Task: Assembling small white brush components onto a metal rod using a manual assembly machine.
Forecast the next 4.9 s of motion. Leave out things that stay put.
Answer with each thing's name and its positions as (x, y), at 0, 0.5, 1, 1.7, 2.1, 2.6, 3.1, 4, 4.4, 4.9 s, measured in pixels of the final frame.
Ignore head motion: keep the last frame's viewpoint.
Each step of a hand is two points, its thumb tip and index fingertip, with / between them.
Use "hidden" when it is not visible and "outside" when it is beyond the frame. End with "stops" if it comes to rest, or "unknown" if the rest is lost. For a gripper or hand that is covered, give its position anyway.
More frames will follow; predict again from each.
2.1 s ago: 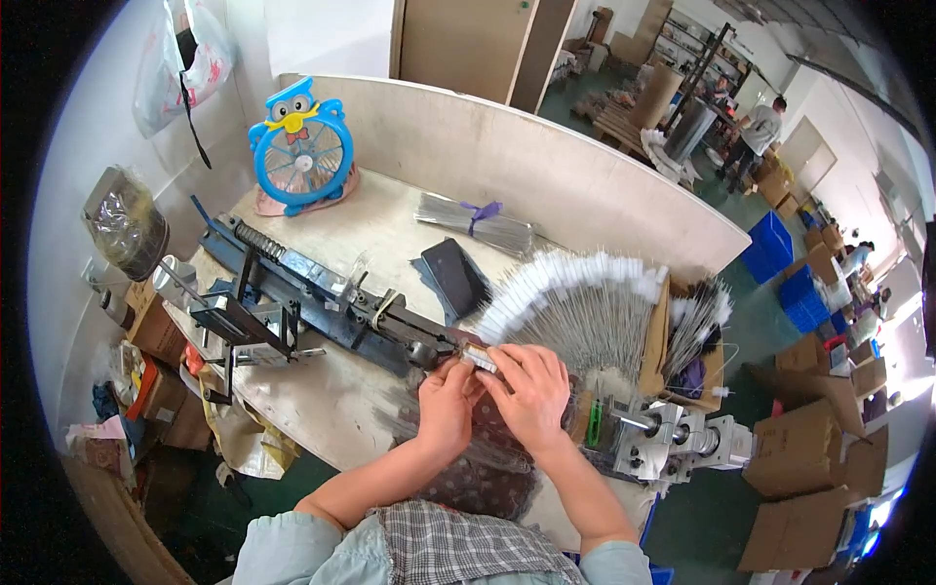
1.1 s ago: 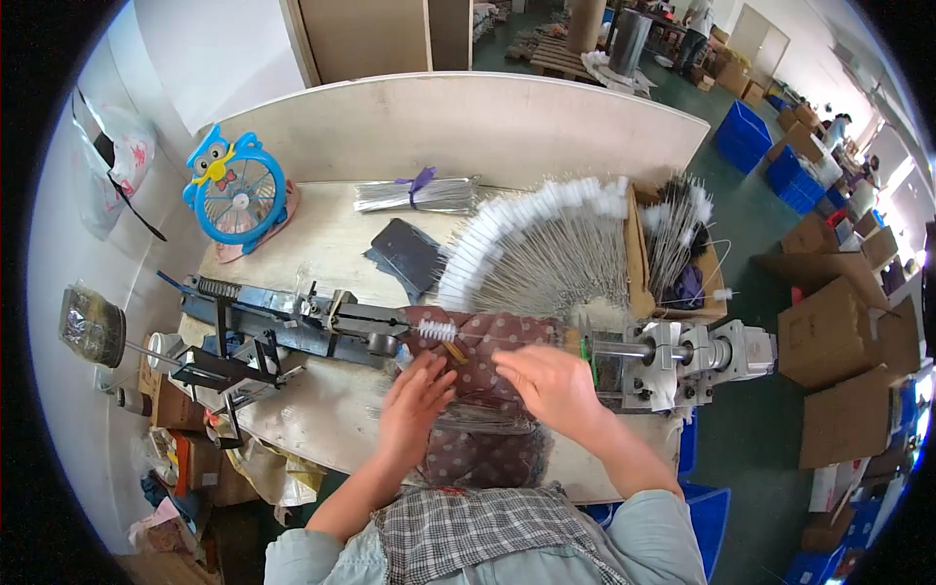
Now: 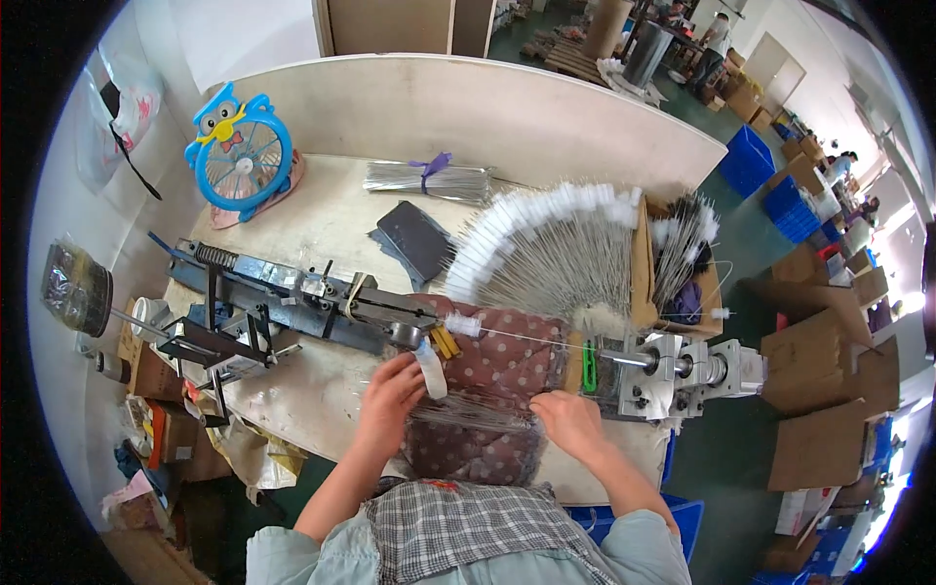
white-wrapped clamp lever handle: (431, 371) (363, 350) (370, 348) (370, 348) (371, 348) (425, 373) (413, 363) (413, 363) (413, 363) hidden
small brass bristle comb: (445, 342) (445, 342) (445, 342) (445, 342) (445, 342) (445, 342) (450, 354) (503, 327) (516, 334) (465, 305)
wire rod with white bristles: hidden (486, 399) (489, 375) (493, 338) (519, 339) (502, 334) (477, 327) stops
small tuft of white bristles: hidden hidden hidden hidden hidden hidden hidden (470, 342) (504, 336) (440, 317)
left hand: (398, 366)/(408, 364) (387, 365)/(424, 387) (578, 361)/(578, 348) (444, 392)/(449, 375) (367, 326)/(397, 341) (433, 358)/(435, 363) (387, 358)/(378, 351) (451, 354)/(458, 358) (502, 346)/(509, 348) (436, 328)/(444, 332)
right hand: (535, 408)/(536, 405) (541, 412)/(539, 407) (661, 349)/(654, 325) (490, 346)/(494, 336) (425, 323)/(430, 319) (468, 329)/(465, 311) (446, 361)/(452, 348) (519, 331)/(519, 317) (527, 336)/(523, 325) (481, 316)/(482, 305)

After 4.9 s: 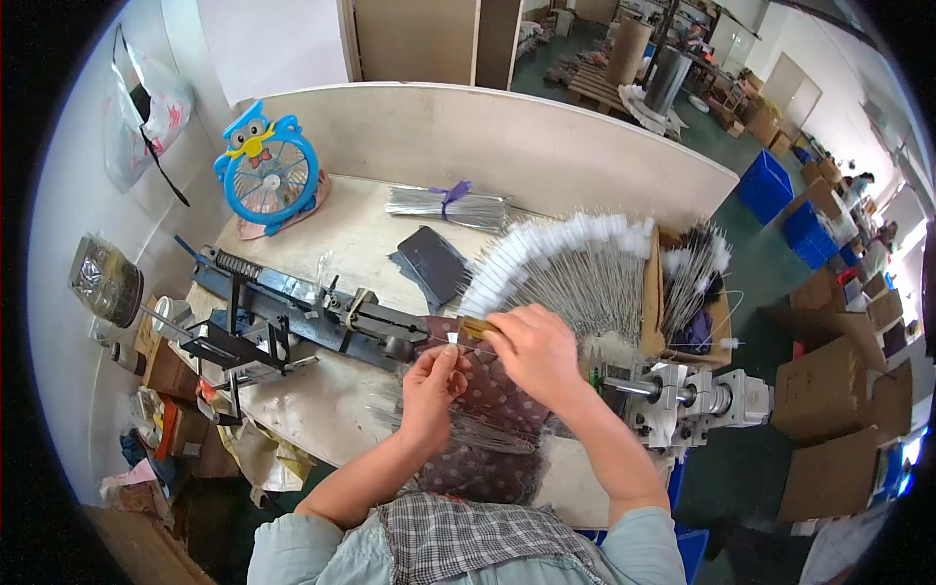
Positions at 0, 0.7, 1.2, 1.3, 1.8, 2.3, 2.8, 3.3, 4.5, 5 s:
small brass bristle comb: (475, 328) (468, 347) (456, 340) (458, 340) (463, 340) (465, 341) (461, 339) (465, 339) (456, 360) (456, 360)
small tuft of white bristles: (452, 338) (428, 344) (432, 341) (435, 340) (434, 345) (432, 345) (433, 343) (430, 342) (461, 350) (461, 350)
black bristle feeder lever: (228, 420) (228, 420) (228, 420) (228, 420) (228, 420) (228, 420) (228, 420) (228, 420) (206, 396) (231, 418)
left hand: (447, 348)/(455, 353) (424, 340)/(460, 342) (449, 347)/(453, 347) (452, 348)/(454, 349) (445, 345)/(457, 345) (455, 350)/(457, 349) (450, 352)/(456, 345) (455, 349)/(460, 342) (205, 397)/(215, 396) (340, 390)/(351, 378)
right hand: (490, 339)/(492, 329) (459, 355)/(465, 334) (469, 358)/(465, 340) (475, 359)/(472, 341) (471, 359)/(468, 334) (476, 361)/(478, 340) (468, 358)/(465, 339) (481, 359)/(480, 339) (545, 437)/(548, 435) (567, 438)/(566, 433)

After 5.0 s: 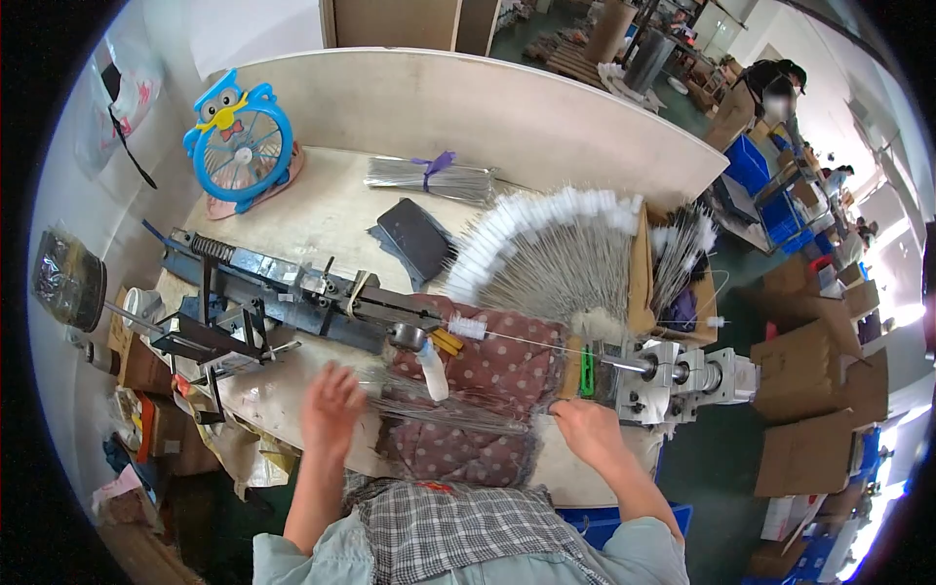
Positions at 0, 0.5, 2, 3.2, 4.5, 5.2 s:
white-wrapped clamp lever handle: (433, 371) (360, 349) (347, 343) (423, 371) stops
small brass bristle comb: (446, 341) (446, 341) hidden (448, 357) (501, 346) (457, 328)
wire rod with white bristles: hidden hidden (511, 342) (472, 331) stops
small tuft of white bristles: hidden hidden hidden hidden (471, 326) (439, 324)
left hand: (321, 379)/(331, 365) (353, 344)/(398, 364) (359, 361)/(375, 364) (357, 357)/(352, 354) (455, 335)/(463, 337) (421, 322)/(455, 331)
right hand: (559, 418)/(557, 413) (576, 426)/(578, 424) (424, 325)/(428, 322) (451, 367)/(459, 356) (515, 345)/(514, 330) (463, 326)/(467, 318)

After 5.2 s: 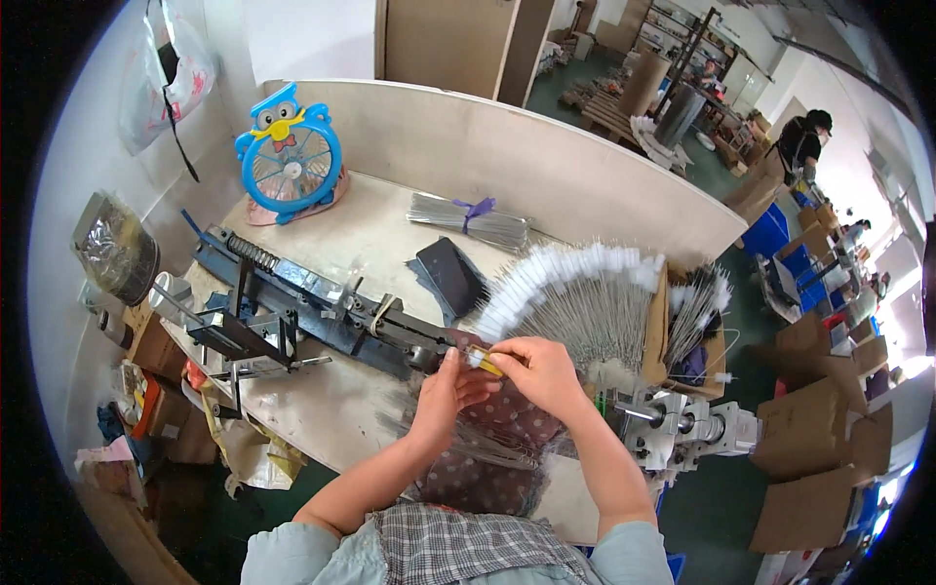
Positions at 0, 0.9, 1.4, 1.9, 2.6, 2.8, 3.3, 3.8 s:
wire rod with white bristles: (505, 369) (505, 369) (505, 369) (505, 369) (503, 374) (509, 376) (541, 379) (541, 379)
small tuft of white bristles: (475, 357) (484, 358) (476, 358) (482, 361) (480, 365) (489, 367) (496, 364) (496, 364)
black bristle feeder lever: (228, 414) (228, 414) (228, 414) (228, 414) (228, 414) (228, 414) (228, 414) (231, 387)
left hand: (455, 353)/(484, 366) (476, 363)/(478, 363) (466, 364)/(473, 360) (461, 363)/(471, 362) (429, 355)/(466, 356) (427, 356)/(468, 356) (300, 380)/(308, 373) (231, 391)/(242, 389)
right hand: (494, 361)/(498, 354) (500, 377)/(500, 358) (487, 377)/(486, 355) (489, 373)/(495, 351) (512, 386)/(517, 371) (519, 388)/(522, 378) (528, 442)/(527, 434) (528, 443)/(528, 439)

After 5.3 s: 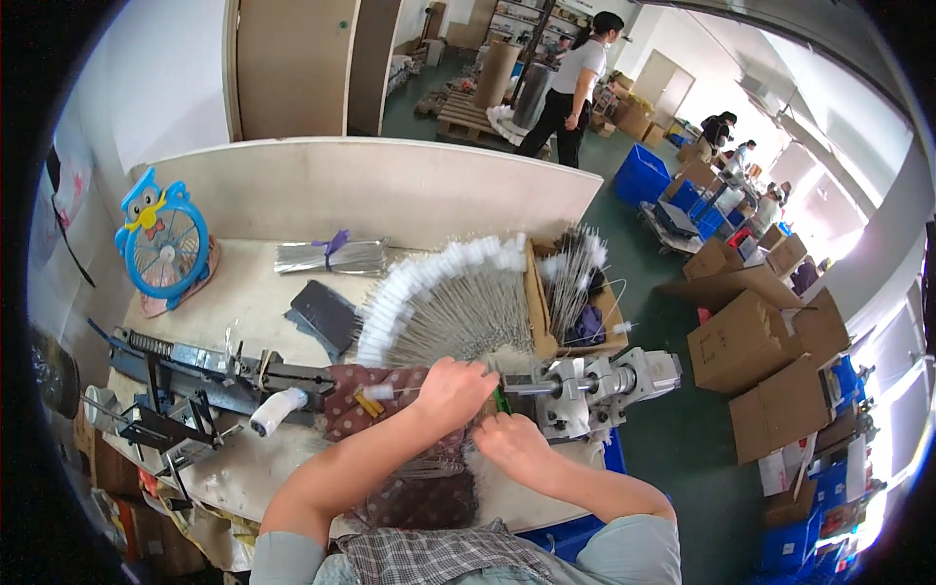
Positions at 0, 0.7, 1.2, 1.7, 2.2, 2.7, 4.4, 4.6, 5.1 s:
white-wrapped clamp lever handle: (278, 409) (278, 409) (278, 409) (278, 409) (345, 427) (333, 422) hidden hidden hidden
small brass bristle comb: (369, 401) (369, 401) (369, 401) (369, 401) (365, 402) (362, 402) (354, 373) (363, 387) (361, 390)
wire rod with white bristles: hidden (454, 370) (413, 389) (388, 387) (394, 390) (378, 387) stops
left hand: (479, 388)/(483, 382) (381, 456)/(388, 443) (381, 459)/(383, 446) (334, 426)/(367, 446) (351, 429)/(335, 444) (360, 432)/(353, 437) (349, 395)/(359, 399) (350, 398)/(363, 401) (327, 398)/(353, 392)
right hand: (491, 443)/(491, 440) (465, 378)/(468, 376) (410, 400)/(410, 394) (343, 392)/(348, 386) (342, 393)/(347, 386) (375, 426)/(373, 410) (371, 383)/(374, 372) (368, 387)/(372, 380) (356, 397)/(355, 371)

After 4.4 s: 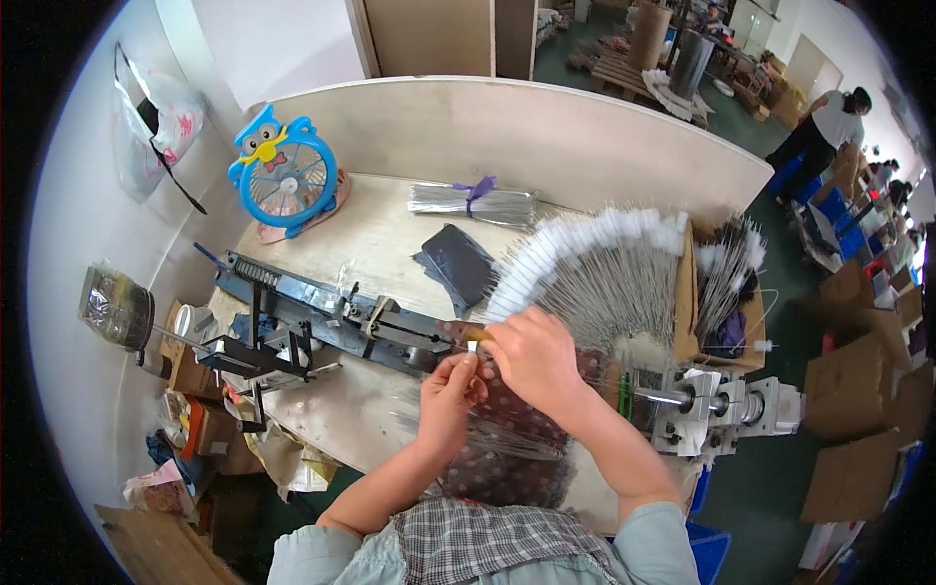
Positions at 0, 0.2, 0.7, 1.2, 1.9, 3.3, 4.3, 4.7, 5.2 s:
small brass bristle comb: (477, 333) (481, 350) (477, 353) (479, 349) (482, 347) (485, 349) (475, 378) stops
black bristle feeder lever: (253, 426) (253, 426) (253, 426) (253, 426) (253, 426) (253, 426) (253, 426) (242, 401) (249, 428)
left hand: (465, 358)/(476, 363) (465, 360)/(479, 366) (441, 356)/(470, 355) (470, 359)/(471, 357) (474, 359)/(478, 354) (471, 356)/(480, 353) (325, 395)/(333, 386) (235, 405)/(249, 405) (452, 384)/(460, 381)
right hand: (493, 350)/(500, 339) (489, 355)/(494, 347) (473, 363)/(479, 335) (496, 371)/(493, 352) (501, 371)/(496, 349) (500, 372)/(502, 349) (547, 442)/(545, 431) (547, 440)/(549, 437) (552, 446)/(554, 441)

